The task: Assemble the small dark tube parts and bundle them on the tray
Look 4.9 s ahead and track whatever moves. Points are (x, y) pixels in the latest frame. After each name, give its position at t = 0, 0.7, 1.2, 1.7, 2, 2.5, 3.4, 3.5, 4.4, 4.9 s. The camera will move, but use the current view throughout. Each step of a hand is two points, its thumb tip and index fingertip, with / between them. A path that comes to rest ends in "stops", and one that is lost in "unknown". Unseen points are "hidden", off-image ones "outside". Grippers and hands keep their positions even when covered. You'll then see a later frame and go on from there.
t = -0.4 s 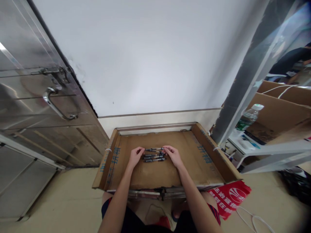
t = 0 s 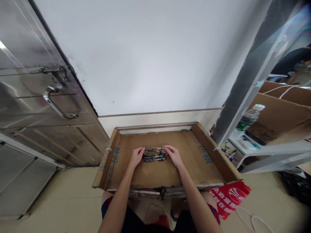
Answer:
left hand: (144, 148)/(146, 153) (146, 150)/(146, 154) (145, 149)/(145, 154) (146, 149)/(147, 153) (146, 150)/(146, 152) (148, 153)/(147, 151) (146, 151)/(146, 150) (146, 150)/(146, 150) (145, 149)/(146, 149) (146, 147)/(147, 145)

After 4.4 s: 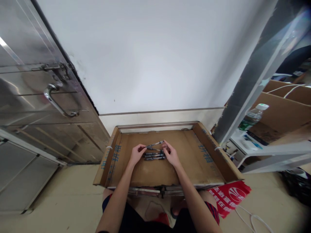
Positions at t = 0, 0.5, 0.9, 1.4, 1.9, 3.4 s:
bunch of dark pens: (155, 156) (155, 156) (154, 156) (154, 155) (154, 149) (154, 145)
left hand: (146, 148)/(146, 148) (146, 145)/(148, 144) (147, 147)/(149, 147) (149, 162)/(148, 149) (149, 154)/(149, 142) (148, 150)/(149, 144)
right hand: (164, 148)/(163, 141) (165, 147)/(163, 146) (160, 151)/(159, 148) (160, 161)/(160, 148) (158, 153)/(159, 142) (161, 149)/(160, 144)

